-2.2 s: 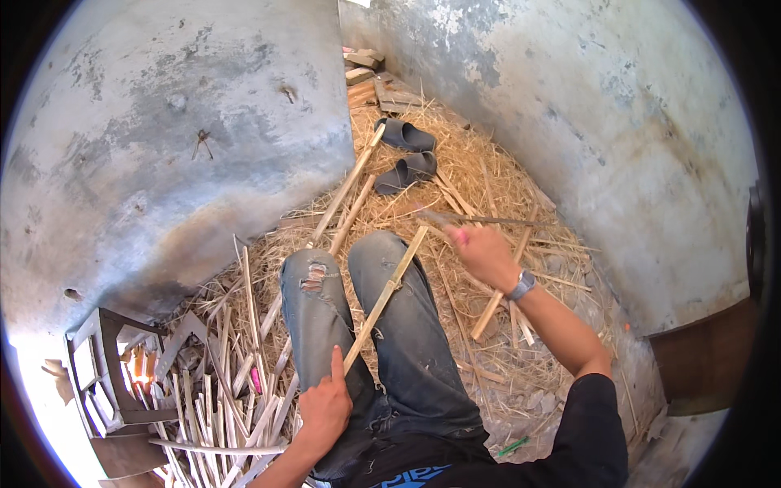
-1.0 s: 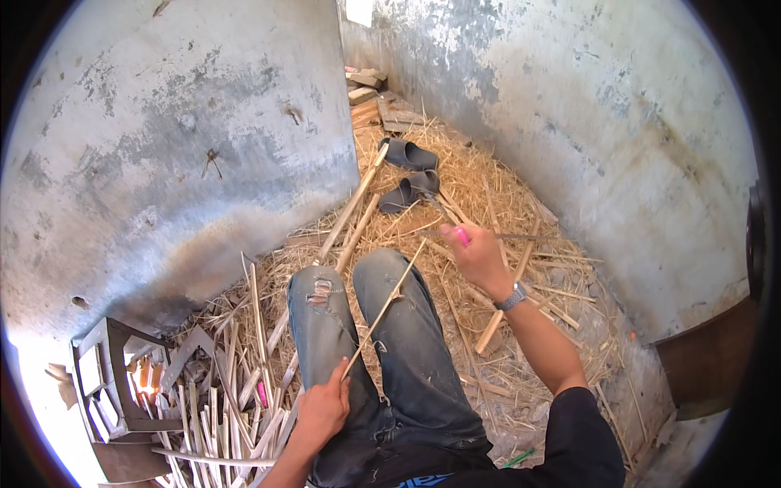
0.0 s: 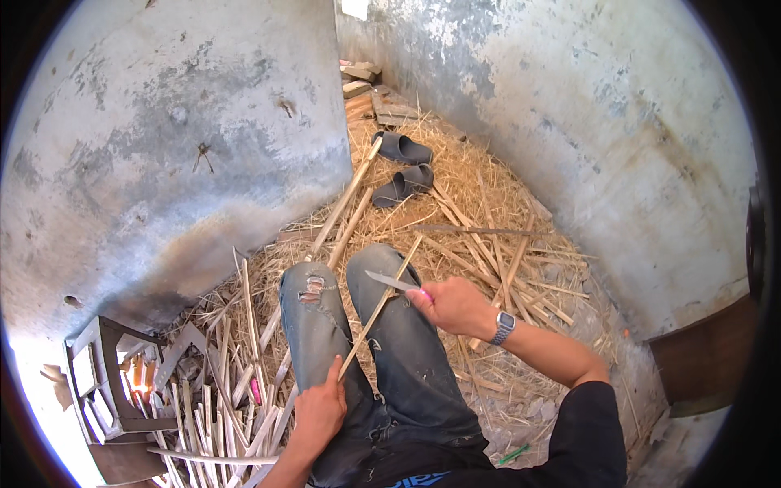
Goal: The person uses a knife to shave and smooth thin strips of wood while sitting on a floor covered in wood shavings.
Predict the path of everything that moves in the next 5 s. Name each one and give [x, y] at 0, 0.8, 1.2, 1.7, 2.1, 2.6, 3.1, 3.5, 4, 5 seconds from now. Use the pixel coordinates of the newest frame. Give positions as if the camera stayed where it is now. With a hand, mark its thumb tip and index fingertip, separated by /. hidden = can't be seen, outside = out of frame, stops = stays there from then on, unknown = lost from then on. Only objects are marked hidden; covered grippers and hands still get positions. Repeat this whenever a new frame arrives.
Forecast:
knife with pink handle: [404, 287] [413, 279] [429, 263] [420, 270] [421, 259] [451, 215] [426, 254] [407, 275] [408, 246] [416, 237]
left hand: [343, 383]/[337, 357] [340, 379]/[338, 360] [338, 378]/[338, 366] [338, 375]/[340, 372] [337, 374]/[342, 361] [340, 375]/[344, 359] [335, 372]/[345, 366] [334, 372]/[347, 369] [340, 376]/[346, 363] [347, 370]/[348, 369]
right hand: [418, 281]/[436, 290] [420, 272]/[439, 284] [423, 266]/[443, 284] [420, 276]/[436, 288] [420, 262]/[441, 273] [448, 225]/[462, 244] [427, 256]/[442, 272] [417, 275]/[436, 282] [394, 264]/[427, 272] [428, 253]/[422, 258]

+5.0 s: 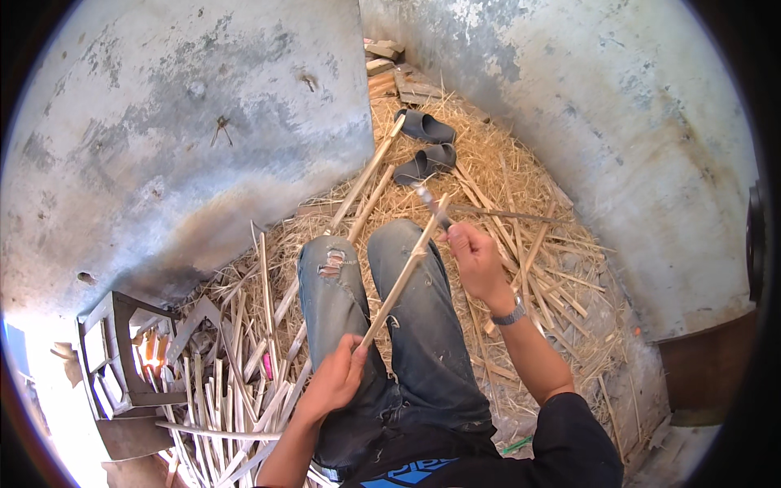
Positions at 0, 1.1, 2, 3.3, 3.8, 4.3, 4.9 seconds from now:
knife with pink handle: [439, 215] [446, 248] [457, 211] [408, 297] [439, 200] [428, 241] [449, 192]
thin bamboo strip: [393, 296] [400, 289] [408, 271] [421, 221] [410, 254] [417, 243] [422, 230]
left hand: [363, 347]/[363, 347] [334, 381]/[334, 366] [364, 372]/[363, 358] [382, 302]/[401, 303] [365, 340]/[378, 321] [374, 301]/[395, 290] [374, 300]/[396, 312]
right hand: [451, 231]/[444, 236] [451, 254]/[449, 236] [461, 214]/[459, 200] [417, 301]/[410, 286] [443, 203]/[438, 193] [434, 247]/[430, 234] [456, 199]/[453, 187]

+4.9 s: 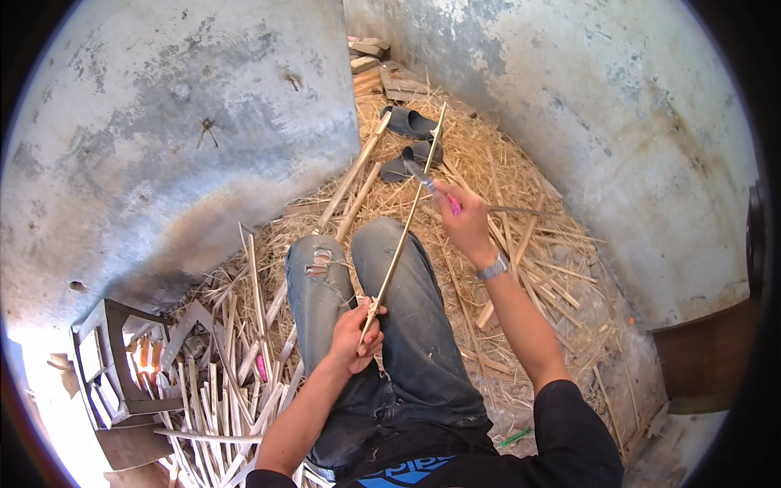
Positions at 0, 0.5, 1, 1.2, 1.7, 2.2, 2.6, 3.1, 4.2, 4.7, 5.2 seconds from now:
knife with pink handle: [433, 188] [432, 149] [429, 179] [433, 182] [448, 173] [426, 174] [451, 161] [440, 175] [429, 223] [410, 68] [415, 78]
thin bamboo strip: [406, 227] [407, 218] [397, 224] [399, 223] [413, 229] [413, 231] [418, 226] [424, 222] [402, 201] [378, 116] [400, 123]
left hand: [362, 299]/[384, 310] [368, 306]/[374, 332] [364, 309]/[374, 332] [365, 311]/[373, 337] [365, 322]/[371, 350] [359, 326]/[371, 353] [363, 321]/[374, 349] [369, 310]/[375, 338] [355, 302]/[370, 328] [335, 270]/[343, 288] [364, 228]/[374, 228]
right hand: [440, 194]/[437, 183] [438, 154]/[434, 144] [433, 185]/[427, 175] [437, 189]/[432, 180] [457, 180]/[456, 183] [437, 169]/[446, 190] [460, 162]/[469, 184] [452, 182]/[446, 190] [420, 241]/[432, 248] [387, 93]/[387, 96] [417, 86]/[420, 107]

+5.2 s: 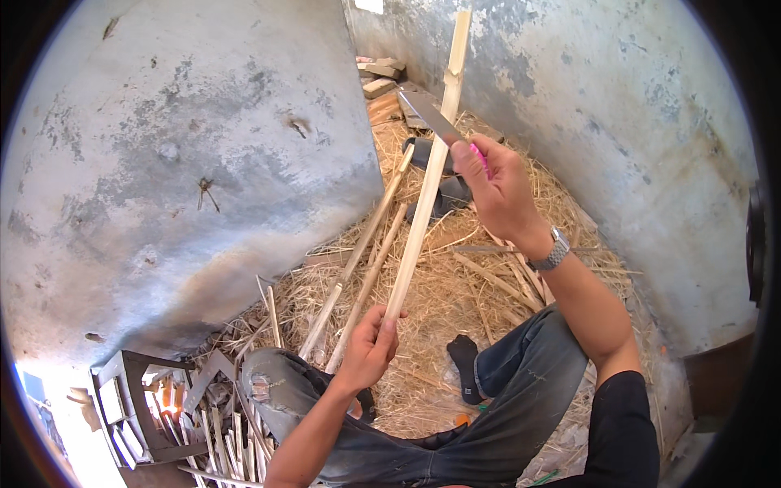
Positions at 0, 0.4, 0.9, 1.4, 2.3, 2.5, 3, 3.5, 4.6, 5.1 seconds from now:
knife with pink handle: [450, 134] [451, 143] [472, 126] [415, 214] [477, 163] [424, 222] [402, 273] [396, 267] [393, 290] [479, 142]
thin bamboo strip: [431, 183] [405, 189] [428, 212] [407, 209] [443, 241] [414, 270] [383, 281] [375, 298] [381, 299] [377, 289]
left hand: [393, 319]/[404, 313] [373, 332]/[381, 308] [373, 344]/[385, 324] [362, 338]/[376, 320] [391, 355]/[405, 337] [395, 327]/[418, 315] [361, 323]/[387, 329] [363, 331]/[370, 348] [372, 340]/[382, 358] [357, 332]/[363, 365]
right hand: [455, 149]/[458, 173] [458, 158]/[474, 184] [476, 143]/[472, 168] [430, 200]/[441, 213] [448, 190]/[455, 210] [419, 233]/[435, 251] [408, 289]/[437, 288] [396, 290]/[429, 296] [399, 295]/[434, 292] [476, 159]/[493, 191]

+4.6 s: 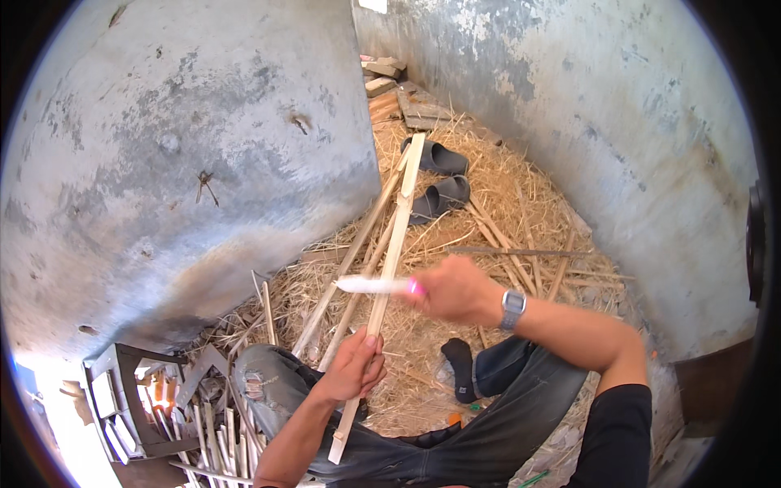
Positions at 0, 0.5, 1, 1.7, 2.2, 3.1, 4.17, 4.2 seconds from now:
knife with pink handle: [393, 287] [482, 146] [405, 256] [492, 145] [444, 203] [396, 284] [422, 223] [423, 222]
thin bamboo strip: [382, 295] [378, 285] [377, 290] [381, 284] [402, 284] [387, 299] [401, 300] [400, 298]
left hand: [372, 335]/[381, 353] [358, 327]/[362, 360] [358, 316]/[363, 352] [355, 326]/[357, 364] [374, 325]/[376, 363] [366, 323]/[367, 361] [379, 331]/[385, 362] [378, 330]/[384, 361]
right hand: [399, 291]/[433, 291] [479, 162]/[494, 194] [404, 267]/[437, 274] [492, 156]/[510, 193] [426, 231]/[470, 243] [401, 297]/[433, 295] [420, 241]/[450, 250] [420, 241]/[447, 249]

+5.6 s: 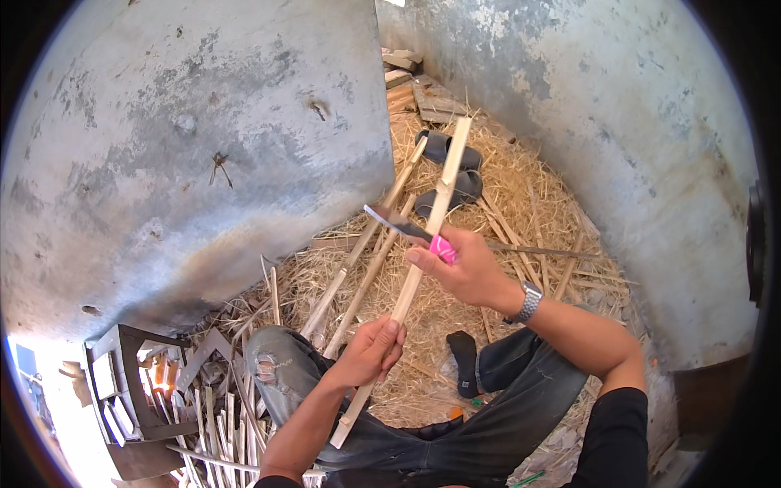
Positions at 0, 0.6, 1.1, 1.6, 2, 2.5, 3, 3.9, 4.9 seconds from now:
knife with pink handle: [416, 233] [513, 144] [394, 277] [463, 158] [391, 277] [417, 225] [455, 180] [407, 252] [465, 176]
thin bamboo strip: [411, 281] [458, 226] [418, 193] [429, 207] [419, 211] [414, 216] [420, 215] [408, 199] [467, 202]
left hand: [392, 322]/[401, 343] [388, 327]/[392, 318] [381, 310]/[391, 303] [379, 316]/[401, 300] [377, 305]/[400, 289] [370, 311]/[397, 297] [369, 320]/[396, 308] [362, 303]/[389, 289] [381, 310]/[396, 335]
right hand: [412, 253]/[427, 266] [517, 156]/[517, 187] [403, 281]/[422, 289] [471, 164]/[484, 194] [401, 278]/[425, 290] [427, 229]/[447, 249] [464, 180]/[477, 214] [418, 252]/[432, 269] [457, 193]/[461, 207]

